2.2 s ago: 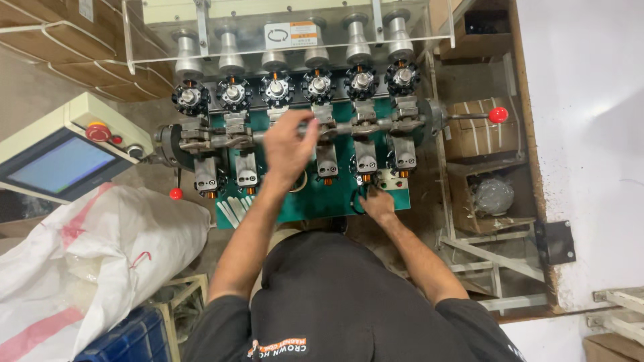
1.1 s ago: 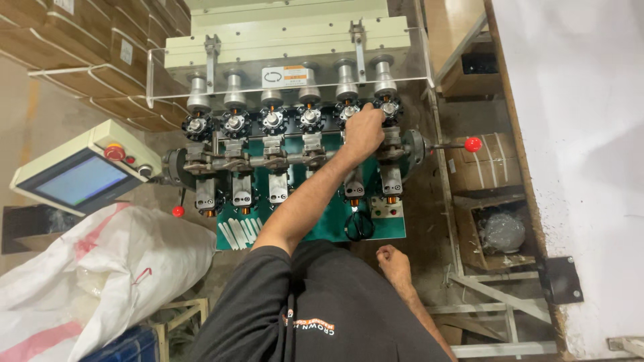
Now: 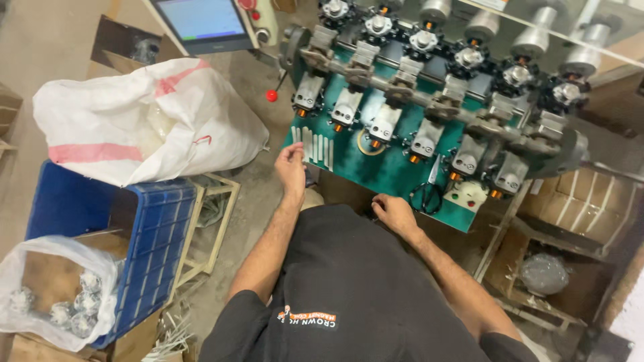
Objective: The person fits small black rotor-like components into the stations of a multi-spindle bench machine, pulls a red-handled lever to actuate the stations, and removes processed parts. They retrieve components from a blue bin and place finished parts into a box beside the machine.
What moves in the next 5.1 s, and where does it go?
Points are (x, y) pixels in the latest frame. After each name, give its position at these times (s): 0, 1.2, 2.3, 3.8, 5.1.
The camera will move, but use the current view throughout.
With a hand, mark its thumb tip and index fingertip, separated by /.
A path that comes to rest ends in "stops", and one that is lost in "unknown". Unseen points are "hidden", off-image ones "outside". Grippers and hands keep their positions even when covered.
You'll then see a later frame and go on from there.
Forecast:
black rotor with copper coil: (306, 104) (300, 135) (316, 146) (319, 165) (344, 144)
black rotor with copper coil: (342, 118) (342, 118) (342, 118) (342, 118) (336, 159)
left hand: (301, 147)/(303, 143) (312, 141)/(310, 133) (321, 144)/(323, 140) (315, 177)/(332, 144) (343, 170)/(349, 152)
right hand: (374, 204)/(375, 199) (336, 156)/(335, 158) (340, 165)/(343, 166) (330, 180)/(333, 163) (354, 148)/(351, 151)

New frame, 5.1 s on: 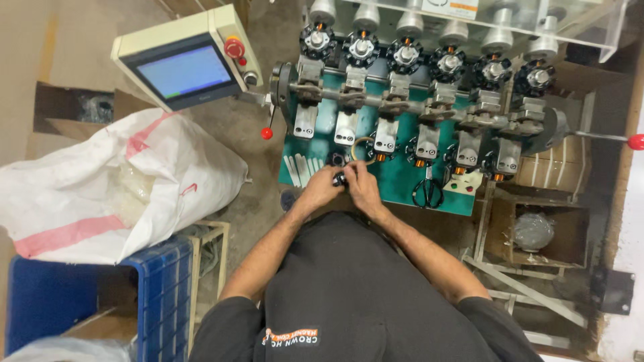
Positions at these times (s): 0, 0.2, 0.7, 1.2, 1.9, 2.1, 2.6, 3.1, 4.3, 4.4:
black rotor with copper coil: (341, 179) (332, 166) (326, 170) (329, 163) (284, 184) (296, 190) (327, 184) (332, 200) (341, 157) (341, 157)
black rotor with copper coil: (382, 148) (382, 148) (382, 148) (382, 148) (382, 148) (382, 148) (382, 148) (382, 148) (371, 178) (365, 179)
white insulating strip: hidden hidden hidden hidden (324, 179) (320, 173) (341, 176) (339, 200) hidden hidden
left hand: (345, 187)/(346, 168) (335, 171)/(331, 157) (327, 162)/(320, 154) (316, 155)/(329, 154) (292, 183)/(289, 181) (304, 201)/(297, 180) (327, 184)/(337, 171) (331, 206)/(350, 182) (374, 164)/(367, 155) (365, 184)/(364, 167)
right hand: (353, 163)/(348, 166) (352, 170)/(351, 171) (345, 165)/(347, 162) (341, 169)/(345, 167) (323, 186)/(322, 190) (326, 173)/(324, 178) (349, 176)/(352, 179) (342, 206)/(345, 194) (382, 154)/(366, 166) (371, 155)/(367, 162)

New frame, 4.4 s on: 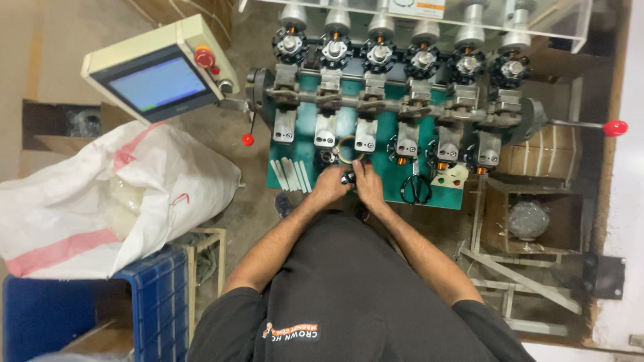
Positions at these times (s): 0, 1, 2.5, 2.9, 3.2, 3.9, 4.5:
black rotor with copper coil: hidden hidden hidden hidden hidden (339, 190) (402, 232)
black rotor with copper coil: (325, 158) (325, 158) (325, 158) (325, 158) (325, 158) (338, 187) (403, 230)
black rotor with copper coil: (348, 179) (322, 173) (309, 185) (324, 184) (319, 190) (339, 185) (402, 227)
left hand: (352, 183)/(349, 166) (312, 155)/(328, 160) (304, 180)/(318, 169) (327, 196)/(331, 164) (327, 189)/(326, 181) (334, 189)/(334, 185) (314, 66)/(313, 67)
right hand: (355, 154)/(353, 161) (327, 161)/(326, 156) (328, 172)/(333, 173) (336, 196)/(338, 178) (327, 191)/(331, 185) (335, 173)/(332, 178) (408, 224)/(399, 220)

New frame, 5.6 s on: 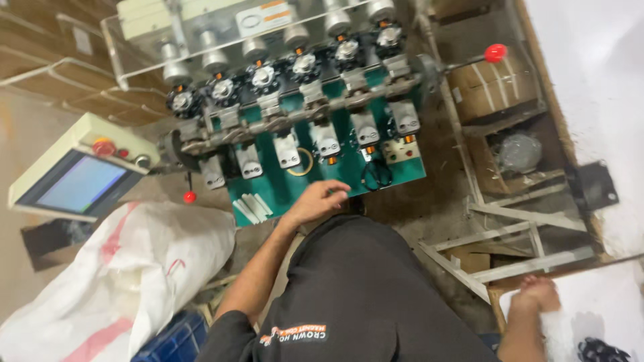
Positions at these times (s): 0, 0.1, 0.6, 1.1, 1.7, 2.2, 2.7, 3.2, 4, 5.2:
black rotor with copper coil: (327, 149) (327, 149) (331, 151) (330, 186) (280, 190) (259, 179) (243, 195) (240, 231) (259, 199) (275, 187)
white insulating strip: hidden hidden hidden hidden hidden hidden hidden (264, 208) (267, 186) hidden
left hand: (344, 196)/(347, 191) (339, 204)/(338, 200) (315, 128)/(328, 127) (330, 191)/(327, 179) (288, 184)/(281, 175) (275, 176)/(275, 172) (246, 188)/(246, 187) (243, 224)/(244, 222) (253, 199)/(264, 185) (328, 174)/(330, 171)
right hand: (546, 269)/(544, 270) (477, 226)/(473, 226) (347, 130)/(333, 145) (331, 163)/(329, 173) (300, 178)/(297, 172) (270, 185)/(267, 181) (297, 203)/(303, 207) (263, 212)/(265, 219) (272, 179)/(279, 181) (351, 172)/(348, 184)

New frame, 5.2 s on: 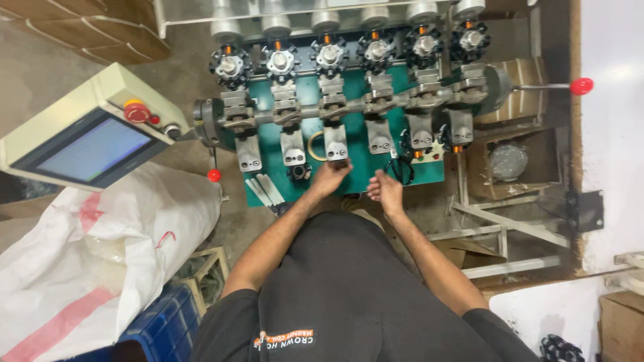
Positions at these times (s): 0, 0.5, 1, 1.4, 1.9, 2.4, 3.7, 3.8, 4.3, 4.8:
black rotor with copper coil: (419, 143) (417, 146) (372, 180) (333, 179) (323, 178) (305, 183) (304, 190) (308, 191) (313, 189) (271, 208)
left hand: (355, 165)/(353, 161) (396, 118)/(399, 115) (362, 185)/(366, 168) (335, 173)/(332, 166) (300, 159)/(316, 157) (307, 176)/(306, 170) (303, 182)/(302, 177) (305, 180)/(305, 176) (312, 178)/(312, 174) (277, 198)/(276, 196)
right hand: (377, 166)/(369, 176) (430, 122)/(406, 139) (371, 153)/(354, 167) (351, 177)/(348, 174) (334, 163)/(332, 158) (356, 143)/(349, 130) (433, 65)/(442, 40) (451, 63)/(459, 36) (440, 67)/(449, 51) (370, 110)/(366, 103)

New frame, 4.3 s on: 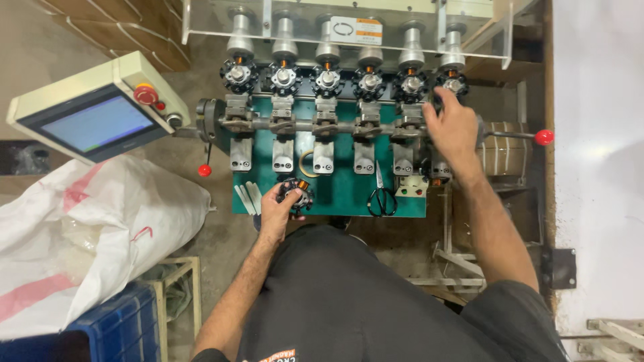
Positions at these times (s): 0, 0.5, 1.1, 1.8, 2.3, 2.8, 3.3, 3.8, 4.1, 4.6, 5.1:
black rotor with copper coil: (296, 196) (259, 213) (273, 207) (276, 204) (273, 206) (245, 219) (238, 240) (265, 216) (274, 200) (284, 210) hidden
white insulating strip: hidden hidden hidden hidden hidden (250, 193) (247, 195) (265, 204) hidden hidden hidden
left hand: (299, 190)/(299, 187) (262, 205)/(262, 204) (275, 199)/(273, 197) (278, 197)/(276, 196) (274, 199)/(273, 197) (245, 212)/(246, 211) (240, 233)/(236, 228) (263, 212)/(270, 199) (285, 206)/(280, 188) (290, 205)/(283, 199) (322, 191)/(323, 179)
right hand: (426, 108)/(435, 97) (359, 134)/(356, 127) (375, 94)/(374, 91) (365, 102)/(363, 80) (370, 94)/(373, 73) (292, 227)/(292, 230) (255, 203)/(255, 206) (286, 202)/(293, 205) (294, 197)/(290, 187) (290, 206)/(294, 204) (368, 205)/(364, 204)

